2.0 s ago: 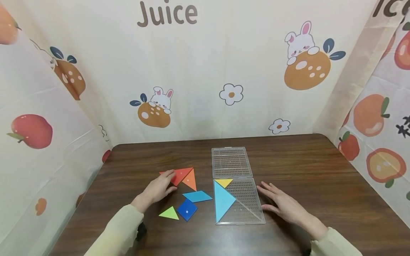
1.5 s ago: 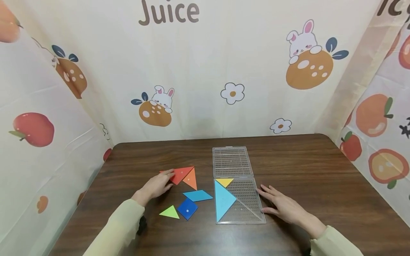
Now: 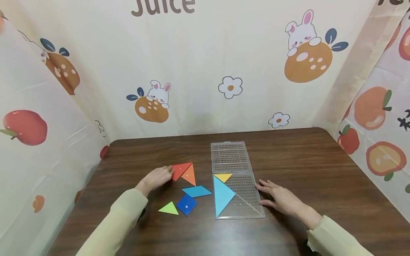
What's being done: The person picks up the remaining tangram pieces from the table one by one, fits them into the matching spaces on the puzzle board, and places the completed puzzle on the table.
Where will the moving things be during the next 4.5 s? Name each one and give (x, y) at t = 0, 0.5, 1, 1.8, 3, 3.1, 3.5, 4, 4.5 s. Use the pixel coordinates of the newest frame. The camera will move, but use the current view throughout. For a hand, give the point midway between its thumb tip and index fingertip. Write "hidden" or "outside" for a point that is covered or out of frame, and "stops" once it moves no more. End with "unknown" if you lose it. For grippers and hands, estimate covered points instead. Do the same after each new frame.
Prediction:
large red triangle tangram piece: (177, 170) (178, 168) (178, 168) (179, 169) (187, 172) stops
left hand: (168, 176) (168, 175) (168, 175) (173, 173) (180, 177) (183, 177) (186, 179) (187, 182) (186, 184)

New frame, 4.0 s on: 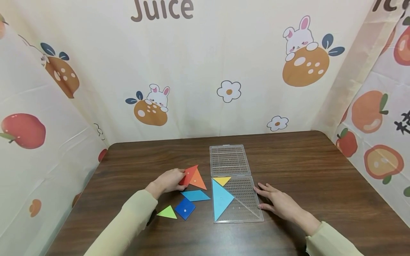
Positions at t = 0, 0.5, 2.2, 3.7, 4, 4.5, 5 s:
large red triangle tangram piece: (188, 175) (188, 174) (183, 170) (178, 170) (182, 174) (192, 181) (204, 189)
left hand: (185, 185) (185, 188) (180, 174) (172, 166) (176, 168) (185, 174) (200, 183)

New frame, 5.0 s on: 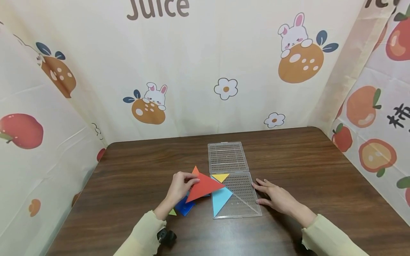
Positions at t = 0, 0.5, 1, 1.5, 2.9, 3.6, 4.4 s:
large red triangle tangram piece: (203, 186) (215, 194) (224, 201) (231, 204) (234, 208) stops
left hand: (199, 180) (211, 188) (221, 194) (229, 197) (232, 201) (232, 204) (232, 211)

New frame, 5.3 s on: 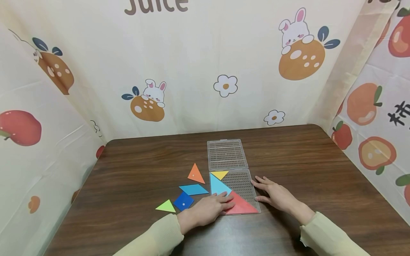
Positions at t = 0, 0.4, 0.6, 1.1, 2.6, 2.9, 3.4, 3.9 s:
left hand: (232, 210) (224, 206) (217, 203) (202, 196) (193, 191) (192, 189) (193, 190) (191, 196)

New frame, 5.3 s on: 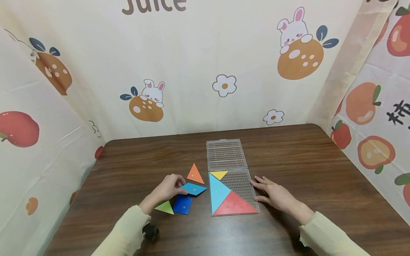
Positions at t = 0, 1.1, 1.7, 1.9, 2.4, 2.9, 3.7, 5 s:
blue parallelogram tangram piece: (193, 189) (197, 184) (210, 185) (215, 184) (224, 182) (233, 183) (244, 187) (250, 195)
left hand: (186, 190) (192, 178) (205, 175) (210, 174) (220, 173) (228, 171) (240, 177) (245, 184)

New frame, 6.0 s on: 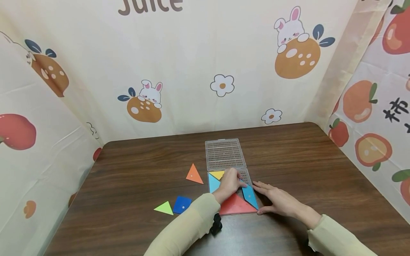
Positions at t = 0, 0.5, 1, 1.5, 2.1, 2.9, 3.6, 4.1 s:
left hand: (246, 184) (244, 183) (246, 185) (249, 198) (247, 201) (249, 202) (236, 193) (212, 182)

